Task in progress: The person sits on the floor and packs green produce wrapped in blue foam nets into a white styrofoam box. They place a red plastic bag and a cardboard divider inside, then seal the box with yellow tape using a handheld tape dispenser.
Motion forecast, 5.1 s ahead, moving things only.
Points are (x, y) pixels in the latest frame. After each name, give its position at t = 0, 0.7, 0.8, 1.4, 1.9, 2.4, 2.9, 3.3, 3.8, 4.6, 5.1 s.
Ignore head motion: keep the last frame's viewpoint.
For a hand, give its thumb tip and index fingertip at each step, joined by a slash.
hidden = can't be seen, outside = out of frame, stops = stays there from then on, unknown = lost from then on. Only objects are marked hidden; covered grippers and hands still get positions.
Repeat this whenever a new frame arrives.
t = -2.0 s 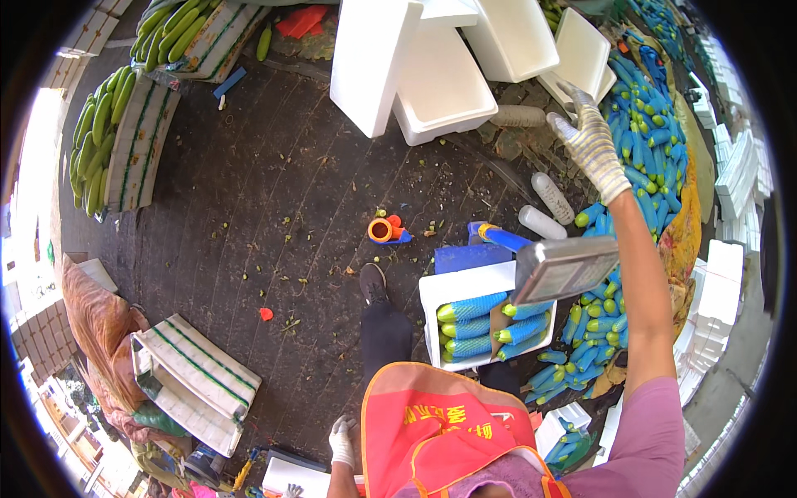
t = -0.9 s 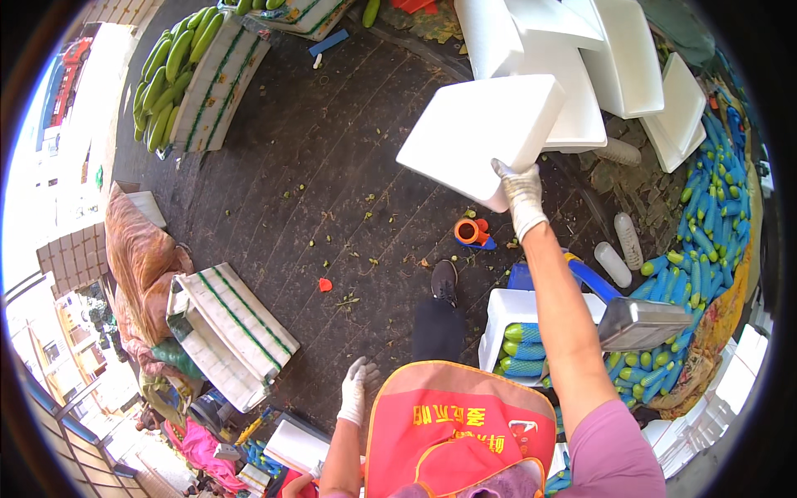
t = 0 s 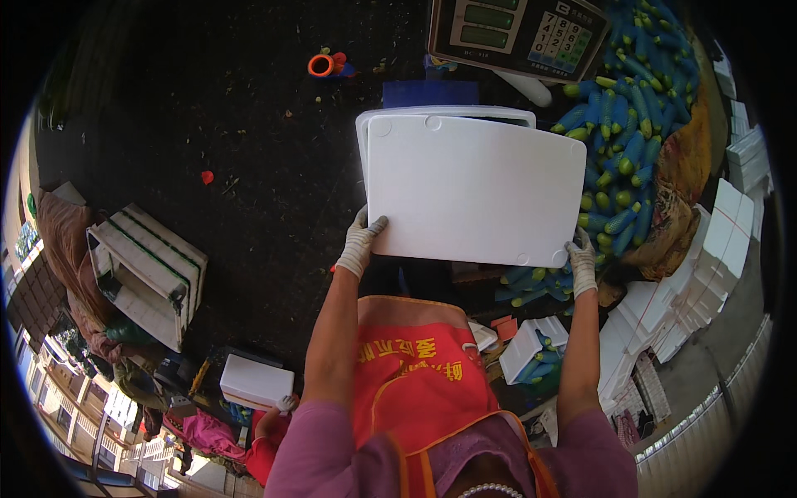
white styrofoam box lid: (473, 189) (443, 167) (443, 167) (447, 164) (452, 175) stops
orange and blue tape dispenser: (329, 65) (329, 65) (329, 65) (329, 65) (326, 67) (313, 162) (439, 204) (453, 235) (407, 212) (389, 173) (496, 188)
left hand: (387, 217)/(376, 204) (388, 210)/(377, 204) (388, 210)/(377, 204) (383, 207)/(376, 203) (330, 85)/(318, 73) (334, 173)/(324, 184) (422, 234)/(397, 213) (427, 240)/(439, 237) (399, 197)/(411, 195) (381, 209)/(365, 189) (385, 211)/(366, 198)
right hand: (563, 240)/(575, 226) (397, 141)/(394, 105) (398, 142)/(395, 107) (394, 140)/(391, 104) (381, 150)/(384, 116) (393, 143)/(391, 108) (429, 222)/(447, 203) (443, 250)/(462, 228) (423, 225)/(441, 227) (398, 181)/(420, 178) (487, 198)/(505, 194)

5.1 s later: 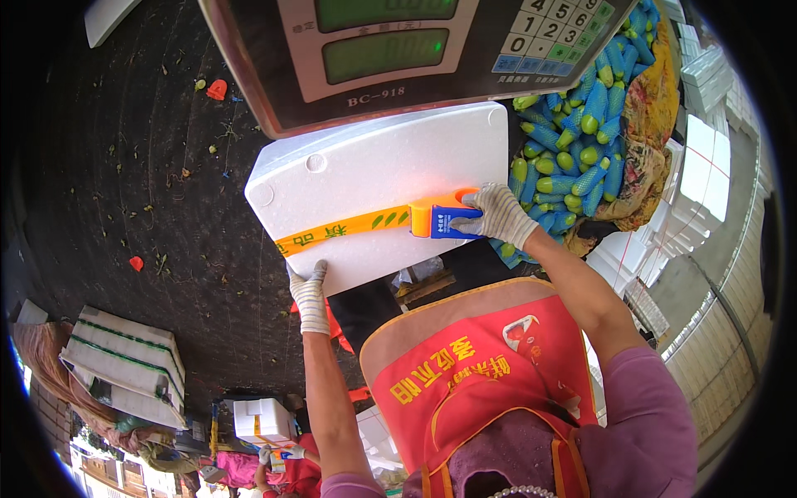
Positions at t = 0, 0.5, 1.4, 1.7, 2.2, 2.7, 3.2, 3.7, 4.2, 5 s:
orange and blue tape dispenser: (446, 218) (453, 206) (567, 162) (518, 148) (498, 167) (527, 163) (419, 401) (461, 384) (459, 188) (456, 320)
left hand: (324, 262)/(299, 249) (278, 217)/(248, 212) (452, 123)/(423, 103) (451, 122)/(422, 98) (473, 128)/(439, 116) (270, 159)/(262, 170) (360, 343)/(372, 329) (388, 336)/(394, 331) (354, 112)/(337, 107) (432, 261)/(453, 238)
right hand: (437, 230)/(457, 212) (437, 227)/(453, 211) (532, 189)/(540, 180) (474, 163)/(477, 168) (475, 178)/(476, 188) (520, 171)/(514, 179) (403, 369)/(414, 359) (439, 378)/(428, 365) (433, 205)/(431, 228) (441, 319)/(439, 325)

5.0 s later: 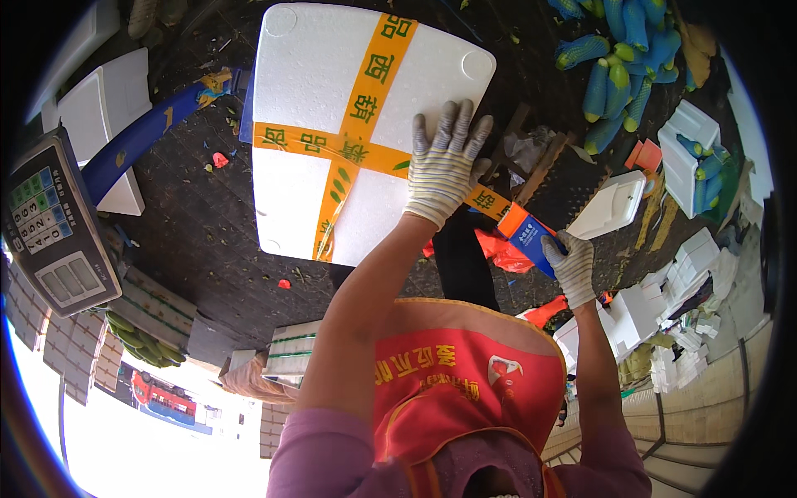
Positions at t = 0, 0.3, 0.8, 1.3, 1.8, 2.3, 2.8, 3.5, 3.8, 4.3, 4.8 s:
orange and blue tape dispenser: (529, 238) (504, 212) (360, 280) (245, 187) (365, 47) outside (530, 71) (463, 129) (415, 232) (361, 274) (291, 261)
left hand: (478, 160)/(477, 116) (498, 167)/(508, 128) (315, 256)/(357, 231) (243, 233)/(258, 230) (364, 246)/(361, 248) (380, 139)/(331, 113) (415, 107)/(371, 60) (415, 69)/(371, 23) (410, 57)/(361, 17) (363, 286)/(334, 266) (275, 245)/(275, 235)
right hand: (531, 232)/(539, 238) (467, 164)/(468, 166) (398, 286)/(417, 274) (272, 131)/(311, 115) (258, 16)/(271, 17) outside (534, 64)/(527, 66) (462, 124)/(471, 112) (432, 213)/(417, 213) (368, 269)/(365, 261) (325, 176)/(325, 171)

